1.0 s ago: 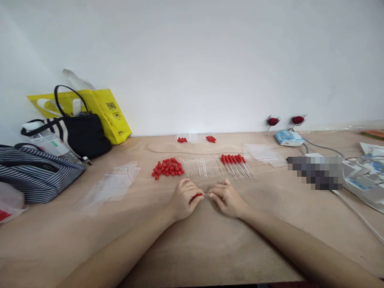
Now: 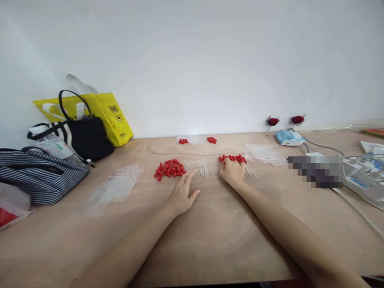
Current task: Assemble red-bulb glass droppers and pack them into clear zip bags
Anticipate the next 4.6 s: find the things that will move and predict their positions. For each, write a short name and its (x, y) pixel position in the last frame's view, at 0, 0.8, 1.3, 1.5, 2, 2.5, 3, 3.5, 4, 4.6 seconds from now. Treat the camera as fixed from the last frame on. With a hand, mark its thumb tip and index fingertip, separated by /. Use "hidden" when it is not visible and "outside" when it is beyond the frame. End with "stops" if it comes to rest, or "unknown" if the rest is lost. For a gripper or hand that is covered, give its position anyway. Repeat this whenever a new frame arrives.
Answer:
red rubber bulb: hidden hidden (161, 159) (164, 159) (187, 192) (197, 187) (198, 193) (199, 188) (198, 191) (202, 192)
clear glass dropper tube: hidden hidden (214, 185) (215, 189) (215, 190) (218, 183) (215, 187) (212, 189) stops
red rubber bulb: hidden hidden hidden (167, 153) (194, 158) stops
left hand: (197, 191)/(197, 172) (178, 172)/(176, 171) (166, 160)/(165, 158) (164, 157)/(164, 153) (189, 193)/(191, 186) (195, 183)/(197, 182) (200, 195)/(204, 190) (200, 190)/(203, 189) (202, 192)/(203, 194) (205, 193)/(206, 196)
right hand: (224, 164)/(224, 166) (225, 166)/(226, 169) (221, 186)/(223, 187) (221, 189)/(224, 190) (218, 191)/(221, 189) (220, 183)/(220, 184) (218, 188)/(213, 189) (216, 192)/(210, 191) (215, 194)/(209, 195) (214, 192)/(211, 195)

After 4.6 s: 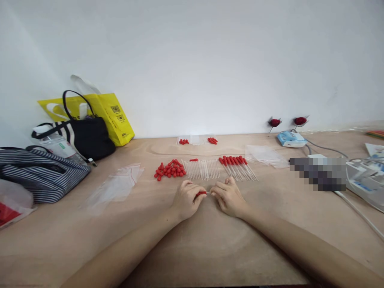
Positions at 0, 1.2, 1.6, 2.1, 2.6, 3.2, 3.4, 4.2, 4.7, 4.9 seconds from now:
red rubber bulb: (201, 193) (203, 191) (218, 161) stops
clear glass dropper tube: (211, 193) (210, 192) (222, 166) hidden hidden (224, 170) stops
red rubber bulb: (194, 160) (194, 160) (194, 160) (194, 160) (194, 159) (195, 180) (191, 186) (189, 189) (198, 188) (198, 188)
clear glass dropper tube: hidden hidden hidden hidden hidden (216, 187) (215, 189) (213, 189) (210, 189) (209, 190)
left hand: (205, 194)/(206, 197) (203, 192)/(207, 192) (197, 190)/(199, 176) (194, 181)/(195, 180) (194, 159)/(193, 160) (192, 183)/(198, 181) (193, 188)/(198, 185) (188, 189)/(192, 192) (199, 193)/(205, 190) (200, 192)/(205, 192)
right hand: (214, 193)/(211, 196) (212, 193)/(211, 195) (223, 168)/(222, 167) (221, 165)/(220, 167) (221, 166)/(220, 168) (223, 187)/(224, 188) (221, 188)/(223, 190) (215, 188)/(214, 190) (213, 192)/(207, 190) (213, 194)/(206, 192)

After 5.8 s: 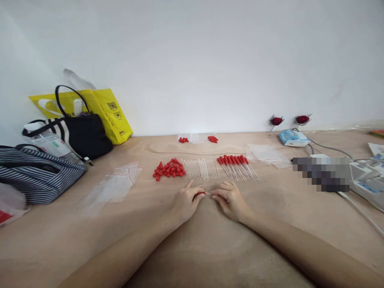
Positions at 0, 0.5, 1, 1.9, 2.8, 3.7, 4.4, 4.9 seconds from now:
right hand: (214, 196)/(210, 197) (214, 196)/(211, 198) (212, 197)/(210, 199) (216, 193)/(215, 196) (212, 197)/(211, 199) (215, 196)/(219, 205) (216, 196)/(216, 200) (216, 196)/(216, 197)

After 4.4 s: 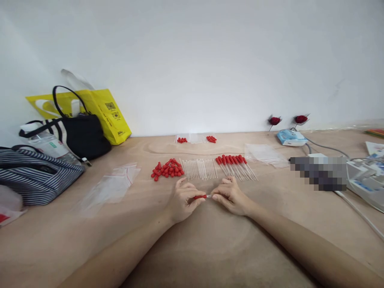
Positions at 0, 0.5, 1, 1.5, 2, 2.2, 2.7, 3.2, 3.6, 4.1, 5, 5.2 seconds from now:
red rubber bulb: (200, 197) (201, 194) (207, 171) (218, 161) stops
clear glass dropper tube: (211, 196) (211, 194) (218, 177) (222, 167) stops
red rubber bulb: hidden hidden hidden hidden hidden hidden hidden hidden (164, 157) (198, 186) (201, 194) (202, 196)
clear glass dropper tube: hidden hidden hidden hidden hidden hidden (211, 180) (213, 189) (214, 189) (213, 183) (212, 194) (212, 196)
left hand: (203, 199)/(206, 197) (204, 196)/(205, 197) (197, 189)/(195, 174) (195, 191)/(195, 180) (193, 191)/(193, 183) (193, 192)/(193, 184) (163, 166)/(162, 168) (171, 163)/(166, 163) (170, 161)/(168, 162) (201, 189)/(204, 185) (202, 193)/(204, 196) (203, 197)/(204, 199)
right hand: (214, 196)/(214, 200) (214, 196)/(214, 197) (219, 179)/(219, 181) (223, 166)/(224, 166) (218, 167)/(220, 170) (219, 167)/(219, 170) (216, 181)/(219, 182) (218, 190)/(222, 189) (218, 189)/(219, 189) (222, 185)/(216, 184) (220, 195)/(212, 197) (220, 195)/(214, 198)

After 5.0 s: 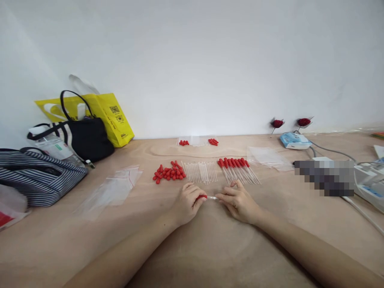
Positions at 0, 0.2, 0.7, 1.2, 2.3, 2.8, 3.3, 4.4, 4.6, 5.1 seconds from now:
red rubber bulb: (203, 197) (205, 199) (204, 201) (202, 197) (216, 164) stops
clear glass dropper tube: (214, 198) (215, 199) (213, 201) (212, 198) (222, 172) hidden hidden (222, 175) stops
red rubber bulb: hidden hidden hidden hidden hidden hidden (162, 159) (176, 164) (196, 189) (198, 193)
left hand: (204, 196)/(206, 199) (205, 200)/(206, 203) (206, 203)/(207, 206) (204, 197)/(205, 200) (195, 194)/(196, 188) (178, 176)/(176, 178) (169, 161)/(166, 163) (177, 166)/(173, 166) (195, 189)/(191, 188) (200, 195)/(203, 195)
right hand: (222, 199)/(215, 200) (223, 198)/(217, 201) (217, 201)/(215, 206) (216, 200)/(215, 202) (225, 169)/(228, 170) (219, 173)/(222, 175) (217, 171)/(220, 175) (225, 191)/(227, 192) (221, 196)/(224, 193) (218, 193)/(220, 195)

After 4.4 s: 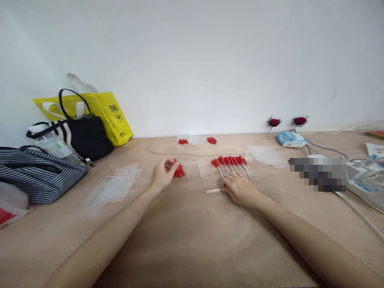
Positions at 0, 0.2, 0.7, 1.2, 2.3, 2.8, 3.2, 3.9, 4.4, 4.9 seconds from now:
red rubber bulb: (175, 162) (195, 186) (197, 190) (199, 189) (200, 195) (201, 198) (205, 197) (200, 197) (202, 185) (246, 165)
clear glass dropper tube: (216, 190) (215, 191) (213, 189) (211, 189) (209, 195) (208, 196) (209, 197) (209, 198) (214, 187) hidden
left hand: (176, 163)/(172, 164) (194, 186)/(190, 185) (199, 192)/(202, 192) (200, 190)/(204, 189) (201, 194)/(205, 195) (203, 197)/(207, 199) (203, 198)/(206, 198) (199, 196)/(203, 199) (200, 195)/(201, 184) (197, 194)/(198, 187)
right hand: (223, 188)/(225, 189) (220, 192)/(222, 189) (217, 189)/(219, 191) (214, 192)/(211, 192) (214, 197)/(210, 198) (212, 197)/(211, 199) (210, 197)/(210, 198) (212, 196)/(214, 200) (218, 187)/(218, 189) (244, 167)/(245, 168)

